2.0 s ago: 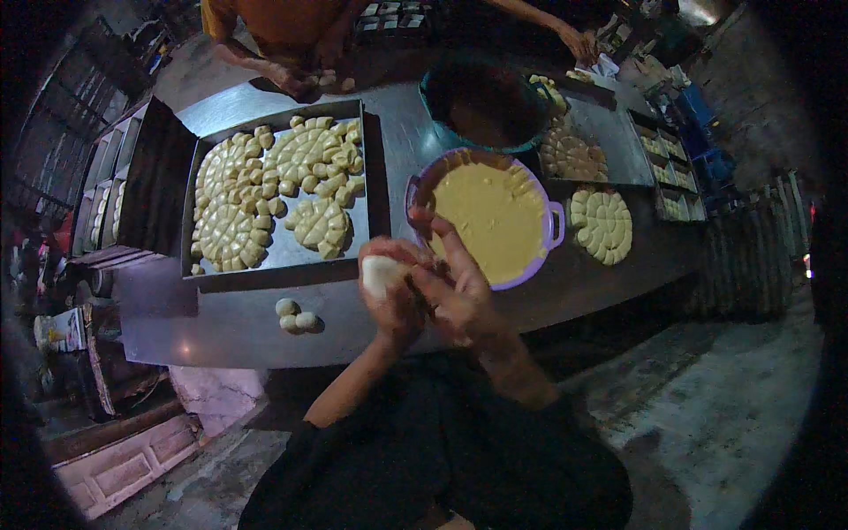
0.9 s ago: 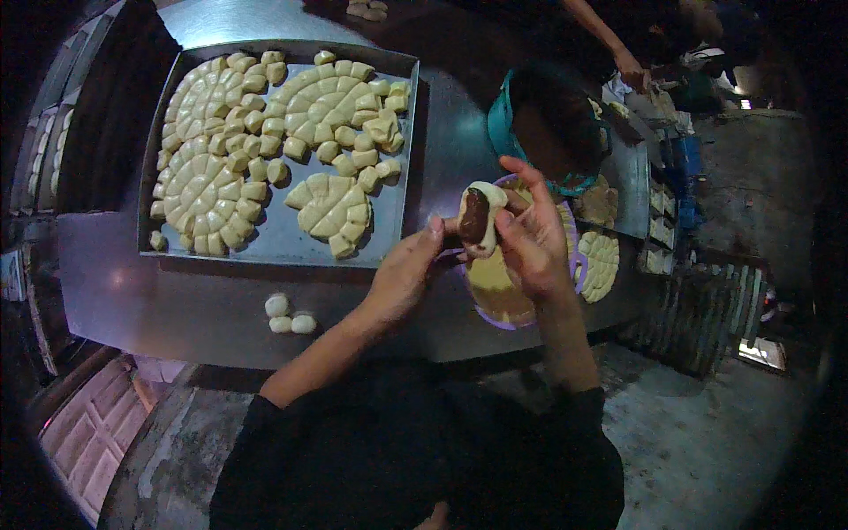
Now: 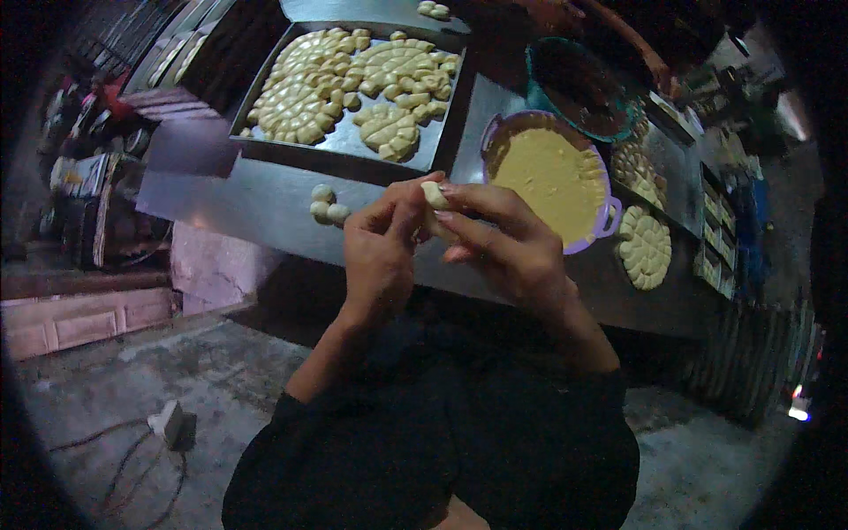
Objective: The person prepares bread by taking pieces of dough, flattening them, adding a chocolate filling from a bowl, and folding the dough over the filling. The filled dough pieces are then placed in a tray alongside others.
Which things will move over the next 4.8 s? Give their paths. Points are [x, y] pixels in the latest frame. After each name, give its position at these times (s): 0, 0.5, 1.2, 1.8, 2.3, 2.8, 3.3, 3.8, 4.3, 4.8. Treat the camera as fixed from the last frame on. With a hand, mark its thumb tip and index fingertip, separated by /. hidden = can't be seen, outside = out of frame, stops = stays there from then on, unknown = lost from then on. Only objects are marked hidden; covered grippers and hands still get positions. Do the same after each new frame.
filled dough ball: [435, 201] [426, 283] [341, 247] [341, 198] stops
filled dough ball: hidden hidden hidden hidden [376, 108] [383, 99] [536, 210] [534, 123] [563, 107] [499, 109]
left hand: [425, 200]/[441, 186] [427, 292]/[433, 259] [334, 239]/[340, 238] [325, 223]/[337, 191] [316, 209]/[316, 176] [328, 216]/[323, 194] [520, 286]/[532, 237] [516, 170]/[500, 125] [470, 121]/[475, 115] [461, 87]/[486, 99]
right hand: [455, 239]/[448, 218] [444, 276]/[439, 254] [333, 257]/[341, 227] [349, 214]/[357, 186] [377, 111]/[374, 102] [385, 108]/[383, 95] [512, 233]/[513, 187] [544, 123]/[550, 101] [567, 90]/[563, 95] [524, 116]/[525, 95]

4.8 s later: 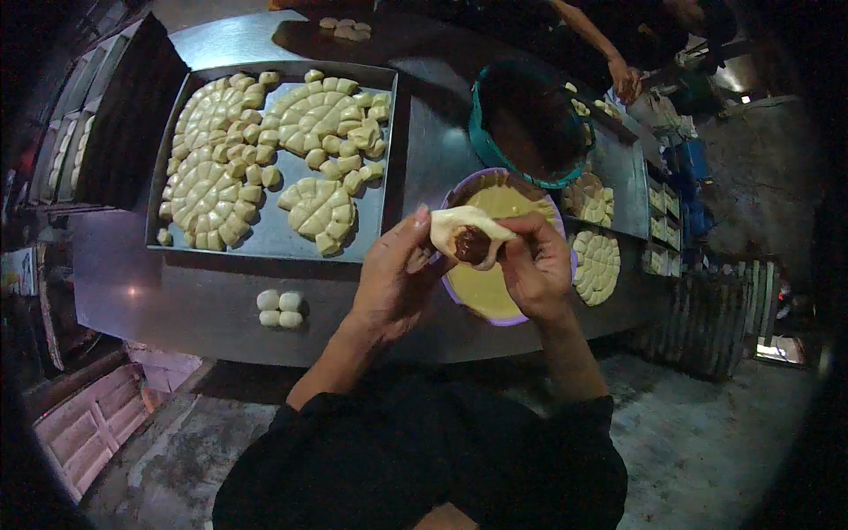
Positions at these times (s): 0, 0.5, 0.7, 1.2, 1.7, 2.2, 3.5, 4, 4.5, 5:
filled dough ball: [469, 236] [486, 404] [457, 456] [422, 485] [300, 379] [310, 323] hidden [309, 323] stops
filled dough ball: hidden hidden hidden hidden hidden hidden [391, 367] [516, 345] [459, 217] [511, 152]
left hand: [421, 213]/[451, 219] [470, 386]/[477, 344] [440, 413]/[452, 389] [402, 458]/[400, 431] [301, 362]/[309, 355] [236, 299]/[247, 295] [393, 376]/[374, 358] [484, 407]/[512, 350] [498, 246]/[467, 178] [443, 202]/[450, 192]
right hand: [498, 243]/[497, 207] [481, 389]/[492, 389] [461, 435]/[460, 447] [417, 462]/[410, 471] [307, 386]/[297, 357] [324, 321]/[325, 311] [423, 385]/[407, 358] [511, 359]/[518, 332] [505, 227]/[496, 172] [516, 129]/[511, 132]

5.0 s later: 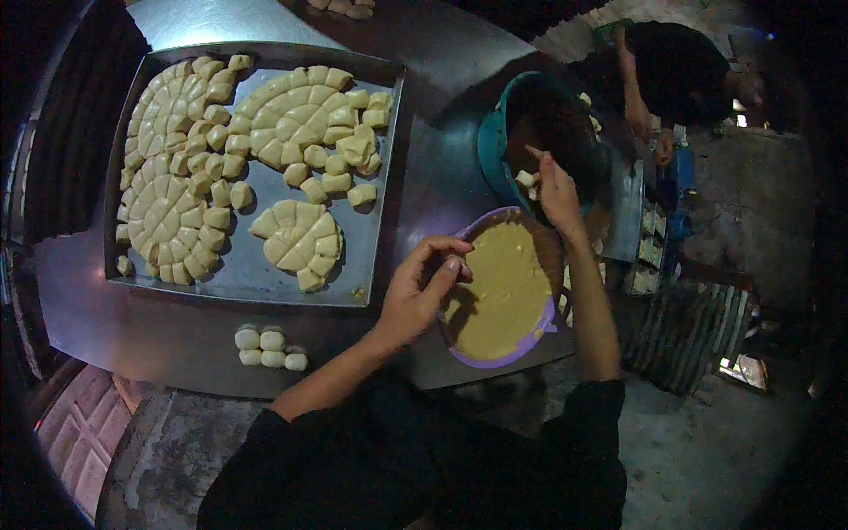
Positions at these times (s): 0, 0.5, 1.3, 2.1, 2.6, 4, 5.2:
filled dough ball: [529, 182] [510, 331] [458, 518] [344, 482] [309, 356] [296, 346] [296, 346]
filled dough ball: hidden hidden hidden hidden hidden [488, 462] [536, 185]
left hand: [460, 264]/[467, 249] [468, 315]/[494, 302] [440, 501]/[457, 472] [344, 452]/[352, 432] [255, 360]/[270, 342] [451, 463]/[459, 433] [441, 283]/[441, 256]
right hand: [541, 160]/[531, 156] [536, 312]/[540, 266] [461, 497]/[463, 513] [356, 486]/[339, 471] [319, 360]/[322, 345] [481, 448]/[487, 432] [544, 160]/[531, 161]

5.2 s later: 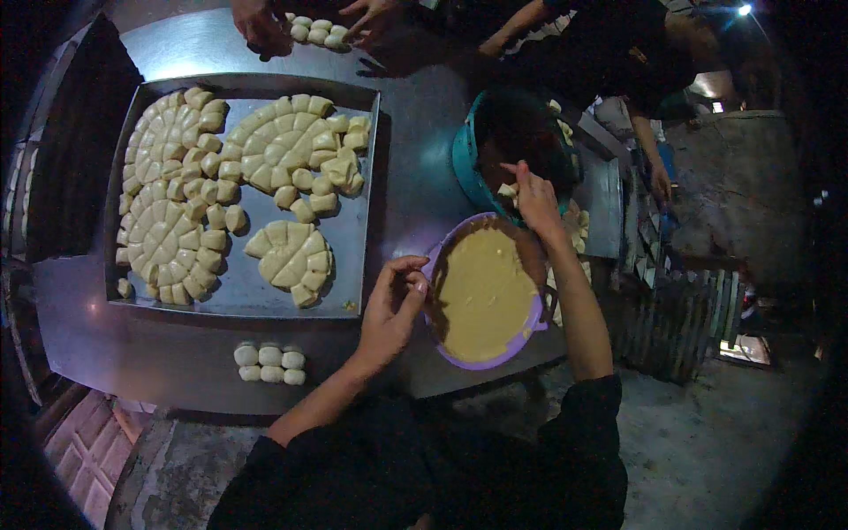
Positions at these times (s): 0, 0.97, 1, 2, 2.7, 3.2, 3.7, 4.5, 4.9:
filled dough ball: [509, 191] [500, 430] [504, 436] [436, 504] [329, 375] [318, 376] stops
filled dough ball: hidden hidden hidden hidden hidden hidden [327, 263] [426, 256] [496, 250]
left hand: [425, 286]/[423, 262] [488, 432]/[486, 394] [489, 438]/[488, 403] [415, 474]/[418, 453] [277, 386]/[275, 372] [244, 384]/[244, 375] [281, 410]/[277, 396] [481, 507]/[513, 461] [471, 323]/[438, 264]
right hand: [514, 167]/[504, 170] [493, 415]/[498, 417] [495, 422]/[501, 425] [440, 502]/[436, 506] [335, 378]/[336, 366] [333, 289]/[332, 277] [343, 264]/[338, 246] [493, 463]/[512, 389] [507, 255]/[513, 214]

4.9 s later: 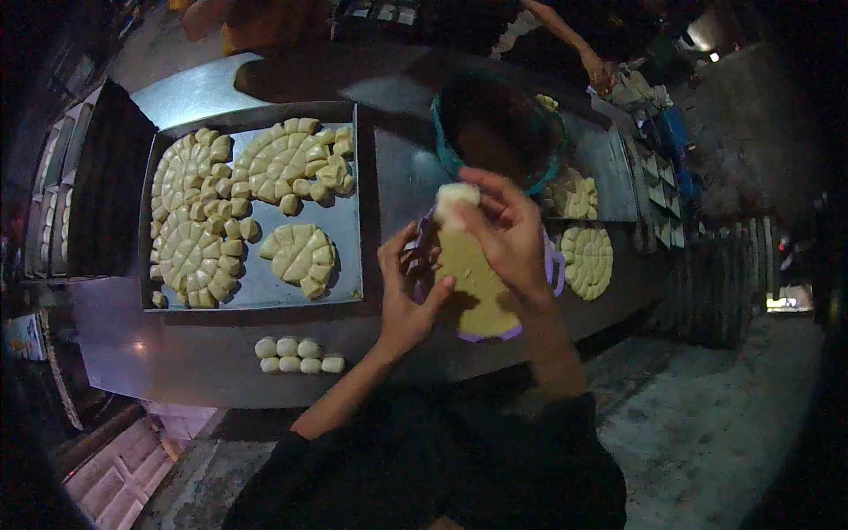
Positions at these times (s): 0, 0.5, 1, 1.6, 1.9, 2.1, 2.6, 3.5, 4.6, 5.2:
filled dough ball: [286, 347] [286, 347] [286, 347] [286, 347] [286, 347] [286, 347] [286, 347] [286, 347] [265, 357] [38, 247]
filled dough ball: [310, 366] [310, 366] [310, 366] [310, 366] [310, 366] [310, 366] [310, 366] [310, 366] [284, 372] [30, 248]
filled dough ball: [309, 348] [309, 348] [309, 348] [309, 348] [309, 348] [309, 348] [309, 348] [309, 348] [282, 367] [30, 238]
filled dough ball: [333, 364] [333, 364] [333, 364] [333, 364] [333, 364] [333, 364] [333, 364] [333, 364] [298, 379] [23, 239]
filled dough ball: [456, 204] [477, 158] [428, 297] [441, 484] [422, 528] outside [259, 457] [325, 347] hidden [21, 232]
cluster of dough balls: [273, 359] [273, 359] [273, 359] [273, 359] [273, 359] [273, 359] [273, 359] [273, 359] [266, 358] [40, 259]
left hand: [448, 280]/[409, 229] [384, 233]/[380, 217] [384, 271]/[425, 268] [422, 438]/[428, 409] [408, 470]/[404, 447] [397, 502]/[394, 480] [280, 427]/[297, 411] [276, 372]/[271, 333] [247, 343]/[251, 319] [92, 387]/[101, 375]
right hand: [464, 205]/[466, 168] [484, 146]/[481, 146] [459, 296]/[451, 261] [456, 446]/[453, 453] [433, 484]/[426, 493] [402, 494]/[398, 501] [293, 456]/[259, 437] [336, 338]/[332, 331] [265, 350]/[260, 336] [29, 222]/[29, 232]

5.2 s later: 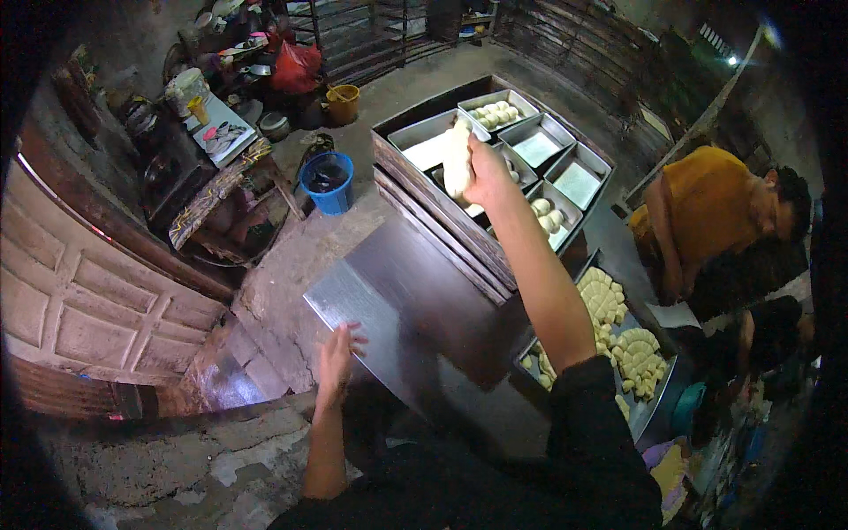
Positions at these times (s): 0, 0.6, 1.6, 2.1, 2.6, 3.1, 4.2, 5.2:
filled dough ball: [458, 168] [419, 144] hidden hidden hidden hidden hidden hidden
filled dough ball: [461, 148] [434, 137] hidden hidden hidden hidden hidden hidden
cluster of dough balls: [456, 183] [407, 152] hidden hidden hidden hidden hidden hidden
pale dough piece: hidden hidden [596, 450] [657, 432] [691, 418] [687, 416] [671, 524] [628, 497]
left hand: [343, 325]/[359, 325] [374, 333]/[384, 335] [578, 439]/[581, 427] [640, 528]/[651, 510] [653, 456]/[655, 440] [651, 441]/[650, 442] [666, 522]/[668, 509] [622, 492]/[621, 485]
right hand: [465, 133]/[451, 136] [508, 210]/[497, 205] [581, 447]/[591, 434] [648, 513]/[658, 486] [689, 421]/[696, 408] [696, 407]/[686, 408] outside/[670, 525] [618, 509]/[636, 491]

